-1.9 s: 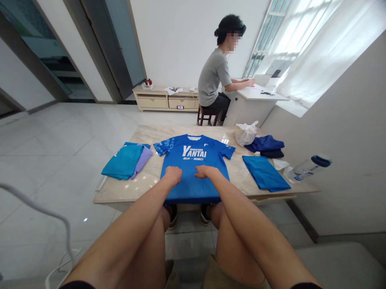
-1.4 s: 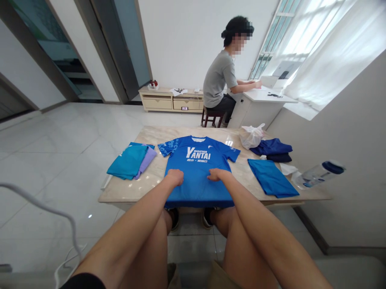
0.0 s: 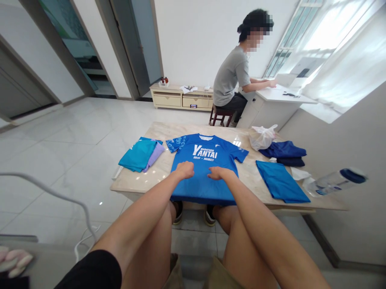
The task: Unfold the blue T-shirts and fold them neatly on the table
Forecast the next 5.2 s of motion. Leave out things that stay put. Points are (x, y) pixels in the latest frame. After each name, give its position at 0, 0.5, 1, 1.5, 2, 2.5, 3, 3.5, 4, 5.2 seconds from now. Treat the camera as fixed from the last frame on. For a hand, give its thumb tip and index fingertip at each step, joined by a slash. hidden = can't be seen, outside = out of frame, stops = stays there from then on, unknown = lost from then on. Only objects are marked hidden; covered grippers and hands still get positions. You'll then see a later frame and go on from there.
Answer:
blue Yantai Marathon T-shirt: (204, 165) (204, 165) (204, 165) (204, 165) (204, 165) (204, 165) (204, 165) (205, 172) (206, 175) (207, 178)
left hand: (192, 172)/(191, 172) (192, 172)/(191, 173) (191, 173)/(191, 173) (191, 174)/(191, 173) (191, 174)/(191, 173) (190, 175)/(188, 173) (190, 178)/(186, 176) (189, 172)/(186, 172) (190, 176)/(187, 175) (173, 166)/(169, 164)
right hand: (207, 175)/(208, 171) (207, 175)/(208, 171) (208, 176)/(208, 171) (208, 175)/(208, 171) (208, 176)/(209, 171) (213, 176)/(216, 175) (216, 177)/(219, 176) (219, 173)/(222, 172) (220, 177)/(223, 176) unknown

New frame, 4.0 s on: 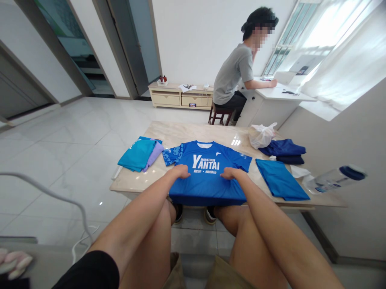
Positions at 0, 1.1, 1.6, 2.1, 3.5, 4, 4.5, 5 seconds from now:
left hand: (190, 175)/(187, 175) (173, 165)/(169, 163) (176, 163)/(170, 163) (177, 161)/(173, 163) (193, 180)/(194, 172) (192, 181)/(195, 172) (195, 177)/(195, 169) (194, 181)/(192, 180)

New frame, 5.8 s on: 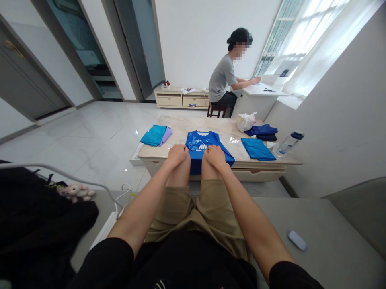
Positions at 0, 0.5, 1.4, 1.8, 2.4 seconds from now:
blue Yantai Marathon T-shirt: (204, 149) (204, 149) (204, 153) (203, 129) (201, 138)
left hand: (186, 148)/(185, 152) (184, 141)/(182, 147) (194, 136)/(190, 134) (188, 103)/(185, 104) (182, 137)/(184, 138)
right hand: (207, 150)/(207, 151) (213, 147)/(211, 152) (212, 136)/(215, 135) unknown

